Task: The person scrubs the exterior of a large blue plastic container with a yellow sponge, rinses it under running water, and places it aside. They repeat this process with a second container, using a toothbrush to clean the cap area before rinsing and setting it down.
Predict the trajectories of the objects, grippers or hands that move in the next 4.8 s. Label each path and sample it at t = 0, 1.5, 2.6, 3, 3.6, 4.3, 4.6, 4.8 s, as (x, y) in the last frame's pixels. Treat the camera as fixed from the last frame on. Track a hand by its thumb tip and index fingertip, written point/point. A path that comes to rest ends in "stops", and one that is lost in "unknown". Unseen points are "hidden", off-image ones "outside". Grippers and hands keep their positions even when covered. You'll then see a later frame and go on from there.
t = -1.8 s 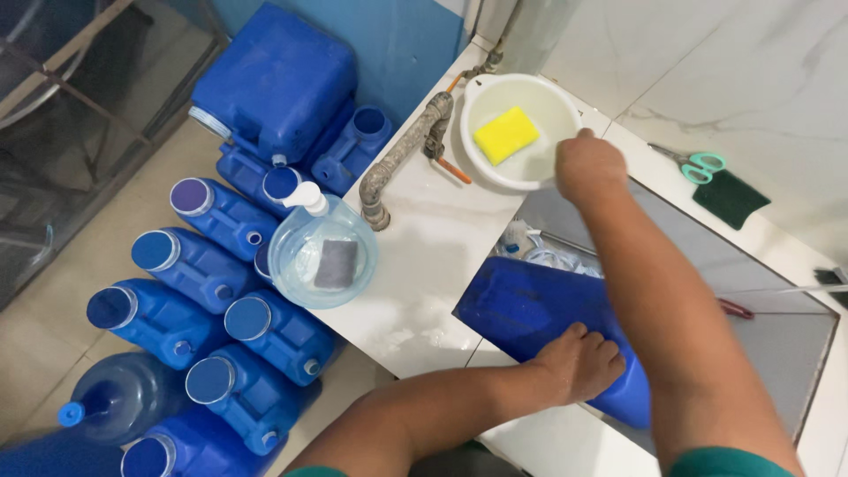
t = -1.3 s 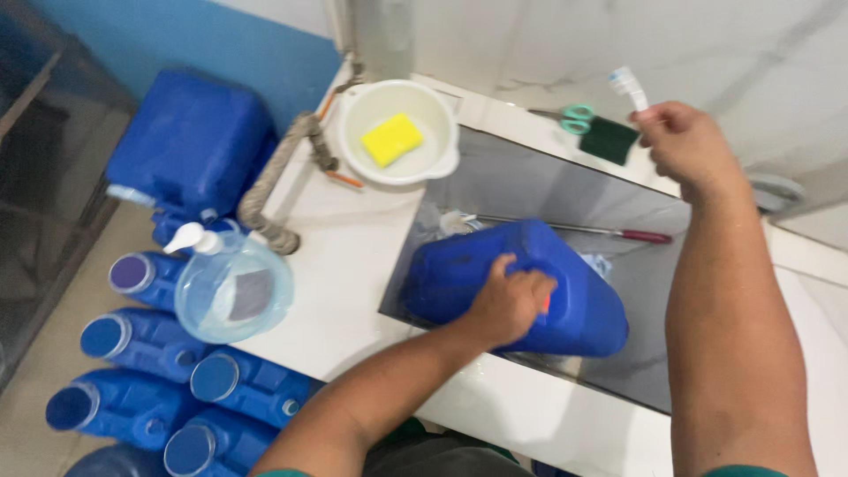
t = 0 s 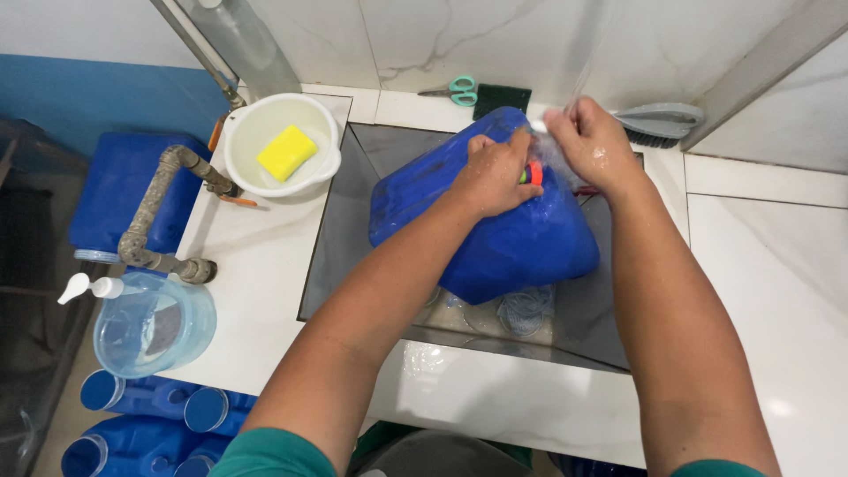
large blue plastic water container: (480, 219) (440, 247) (486, 213) (482, 211) (481, 216) (485, 215) (504, 231) (490, 223)
orange and white toothbrush: (546, 127) (582, 188) (601, 150) (554, 92) (537, 119) (629, 242) (545, 211) (564, 123)
round blue screw cap: hidden hidden hidden hidden hidden (591, 130) (427, 186) (413, 209)
left hand: (537, 196)/(530, 145) (497, 229)/(516, 176) (522, 196)/(523, 123) (527, 173)/(517, 106) (533, 176)/(531, 150) (370, 186)/(351, 168) (499, 205)/(492, 145) (500, 193)/(493, 159)
right hand: (548, 115)/(563, 135) (532, 170)/(560, 178) (535, 149)/(564, 152) (525, 104)/(543, 122) (525, 105)/(521, 91) (625, 186)/(598, 213) (526, 174)/(544, 188) (528, 100)/(527, 106)

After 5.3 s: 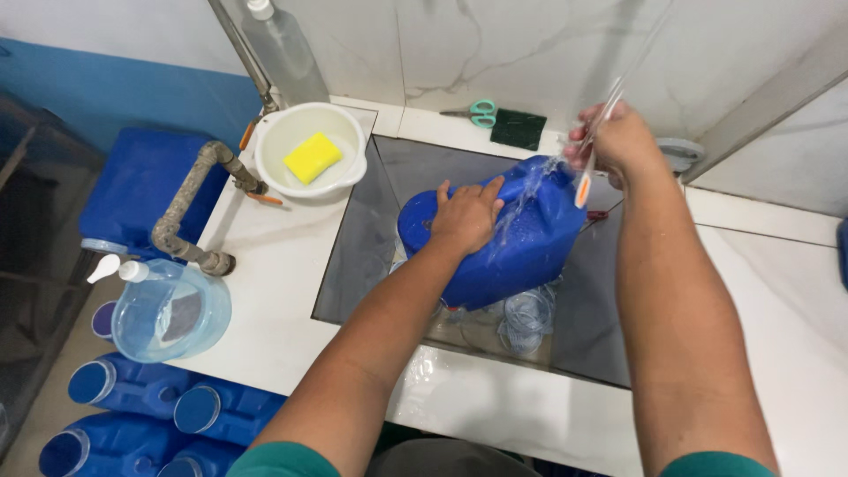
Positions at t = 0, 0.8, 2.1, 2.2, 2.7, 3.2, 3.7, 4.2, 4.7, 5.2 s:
large blue plastic water container: (497, 238) (460, 262) (463, 258) (463, 255) (463, 264) (459, 233) (481, 241) (519, 269) (491, 247) (515, 252)
orange and white toothbrush: (596, 146) (334, 175) (336, 165) (332, 148) (277, 249) stops
yellow sponge with green scouring side: (311, 158) (311, 158) (311, 158) (311, 158) (330, 164) (460, 111) (534, 175) (556, 161) (530, 165) (524, 168)
round blue screw cap: (423, 221) (394, 272) (396, 274) (398, 272) (397, 284) (394, 251) (417, 239) (499, 203) (483, 182) (581, 183)
left hand: (500, 206)/(498, 181) (468, 262)/(460, 226) (480, 292)/(466, 241) (479, 296)/(468, 245) (473, 304)/(463, 249) (478, 245)/(458, 198) (516, 236)/(491, 195) (553, 301)/(543, 270) (500, 260)/(481, 215) (524, 234)/(505, 222)
right hand: (569, 130)/(564, 133) (399, 143)/(398, 118) (368, 158)/(364, 154) (365, 164)/(358, 161) (355, 166)/(338, 155) (459, 103)/(474, 89) (535, 171)/(540, 174) (551, 159)/(548, 143) (536, 177)/(539, 159) (542, 190)/(541, 182)

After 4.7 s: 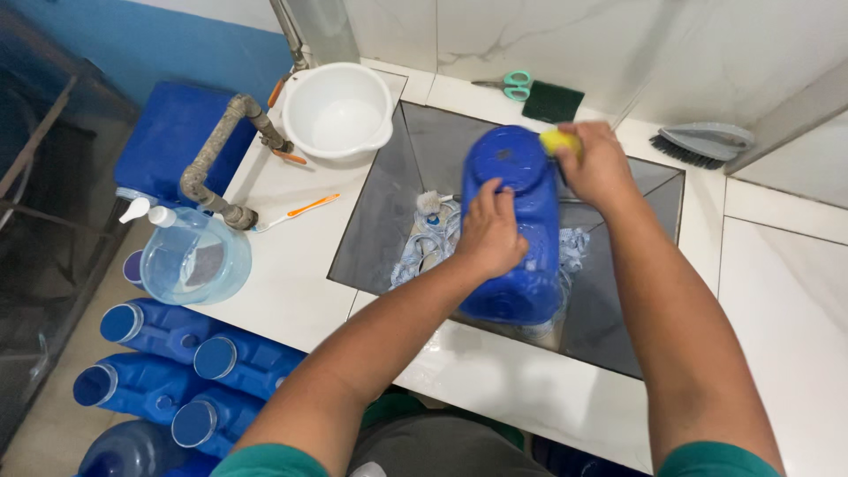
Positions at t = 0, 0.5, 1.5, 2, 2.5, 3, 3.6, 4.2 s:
large blue plastic water container: (511, 228) (536, 234) (531, 241) (504, 234) (514, 237) (506, 226) (490, 229) (480, 227)
yellow sponge with green scouring side: (560, 143) (554, 145) (535, 176) (529, 187) (571, 172) (536, 167) (536, 182) (502, 248)
round blue screw cap: (509, 159) (614, 166) (609, 192) (461, 166) (474, 282) (411, 296) (393, 286) (373, 302)
left hand: (520, 241)/(504, 194) (547, 217)/(528, 203) (537, 232)/(520, 215) (546, 232)/(529, 180) (525, 170)/(482, 132) (421, 173)/(404, 150) (394, 169)/(391, 161) (367, 179)/(368, 184)
right hand: (566, 157)/(570, 138) (571, 171)/(571, 162) (543, 184)/(549, 183) (535, 204)/(543, 188) (558, 197)/(571, 170) (548, 175)/(549, 145) (524, 216)/(527, 204) (500, 274)/(510, 236)

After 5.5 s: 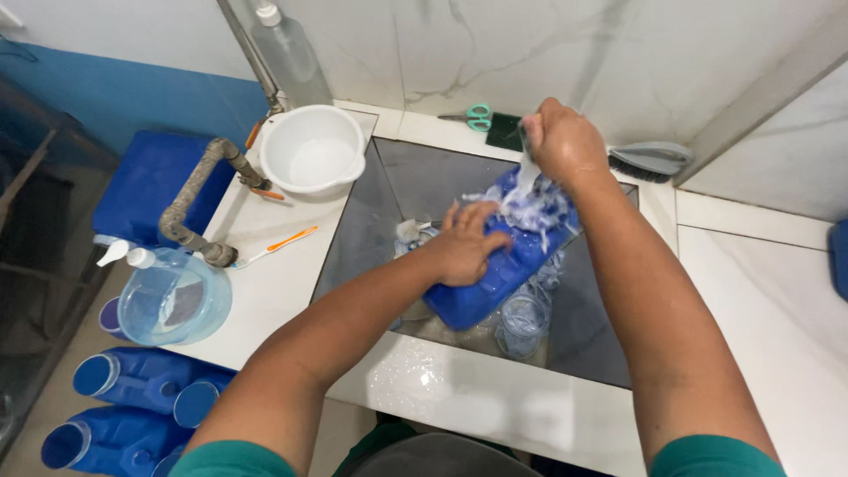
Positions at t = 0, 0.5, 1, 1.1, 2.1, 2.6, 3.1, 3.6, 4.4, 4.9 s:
large blue plastic water container: (497, 254) (499, 249) (468, 244) (466, 252) (509, 243) (498, 266) (505, 266) (513, 272) stops
yellow sponge with green scouring side: (527, 138) (491, 140) (458, 143) (423, 150) (302, 155) stops
round blue screw cap: hidden (568, 206) (435, 175) (416, 195) (539, 154) (504, 170) (500, 179) (531, 178) stops
left hand: (492, 263)/(499, 232) (509, 247)/(484, 231) (492, 256)/(477, 212) (493, 270)/(487, 225) (552, 235)/(551, 184) (493, 203)/(496, 188) (483, 215)/(493, 192) (516, 201)/(523, 186) (517, 210)/(527, 190) (506, 209)/(515, 191)
right hand: (526, 127)/(536, 121) (511, 183)/(518, 181) (464, 132)/(470, 135) (425, 138)/(435, 141) (543, 175)/(537, 167) (512, 208)/(519, 193) (504, 217)/(514, 203) (534, 213)/(543, 200) (527, 219)/(542, 214) (523, 215)/(540, 208)

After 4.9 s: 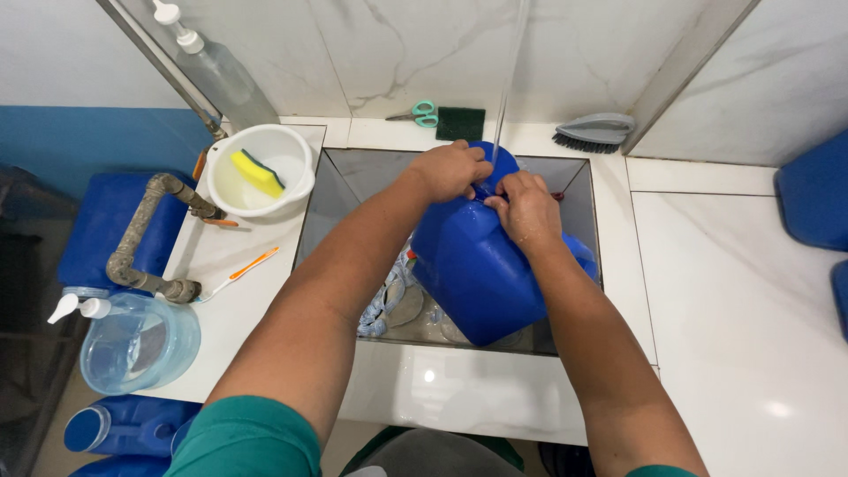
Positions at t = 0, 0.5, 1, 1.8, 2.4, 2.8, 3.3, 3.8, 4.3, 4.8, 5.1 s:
large blue plastic water container: (490, 258) (489, 259) (487, 267) (488, 272) (491, 277) (499, 285) (486, 268) (472, 267) (473, 275) (410, 295) (410, 295)
round blue screw cap: (490, 167) (479, 174) (484, 182) (455, 200) (438, 238) (449, 293) (436, 228) (422, 227) (498, 163) (500, 132) (478, 147)
blue plastic seal strip: hidden hidden hidden hidden (404, 198) (395, 223) hidden hidden hidden hidden hidden
left hand: (471, 200)/(476, 182) (465, 206)/(466, 184) (475, 209)/(479, 192) (440, 235)/(445, 209) (369, 188)/(374, 186) (340, 186)/(340, 187) (432, 262)/(431, 210) (422, 262)/(426, 189) (528, 142)/(505, 113) (502, 116)/(502, 123) (467, 157)/(476, 147)
right hand: (486, 204)/(502, 196) (480, 209)/(493, 194) (483, 213)/(492, 201) (478, 222)/(493, 217) (466, 262)/(475, 234) (484, 289)/(489, 263) (477, 252)/(494, 230) (458, 255)/(473, 230) (461, 259)/(465, 227) (512, 154)/(514, 155) (490, 115)/(493, 108)

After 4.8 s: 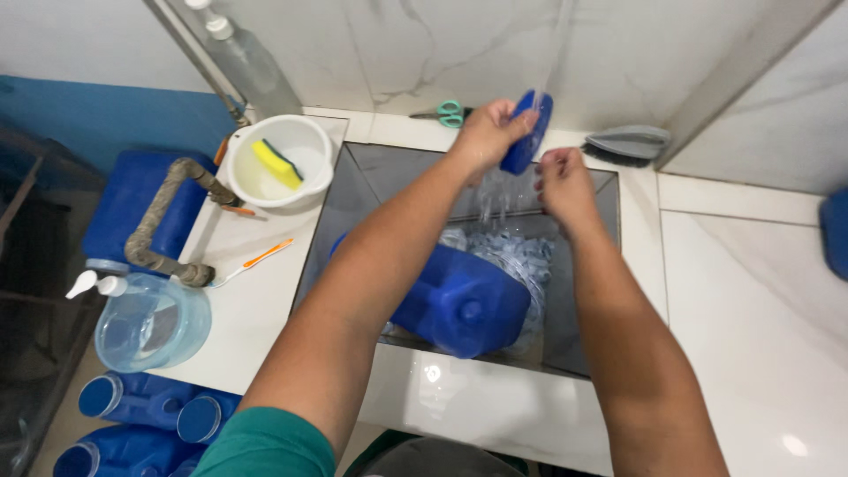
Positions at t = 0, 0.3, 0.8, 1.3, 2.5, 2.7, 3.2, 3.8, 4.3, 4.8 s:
yellow sponge with green scouring side: (277, 163) (277, 163) (277, 163) (277, 163) (277, 163) (277, 163) (277, 163) (250, 138) (342, 172) (382, 126)
round blue screw cap: (526, 131) (502, 146) (513, 171) (554, 170) (507, 128) (501, 126) (418, 202) (303, 228) (404, 170) (460, 176)
left hand: (530, 115)/(528, 122) (489, 155)/(500, 146) (502, 142)/(509, 148) (561, 119)/(551, 132) (470, 131)/(478, 109) (463, 122)/(468, 107) (404, 197)/(399, 201) (294, 229)/(306, 218) (360, 161)/(408, 144) (467, 196)/(459, 150)
right hand: (537, 156)/(538, 157) (517, 114)/(521, 106) (515, 125)/(521, 144) (593, 129)/(577, 125) (549, 101)/(530, 115) (535, 118)/(529, 123) (428, 153)/(433, 150) (314, 140)/(306, 106) (414, 182)/(412, 149) (462, 157)/(448, 132)

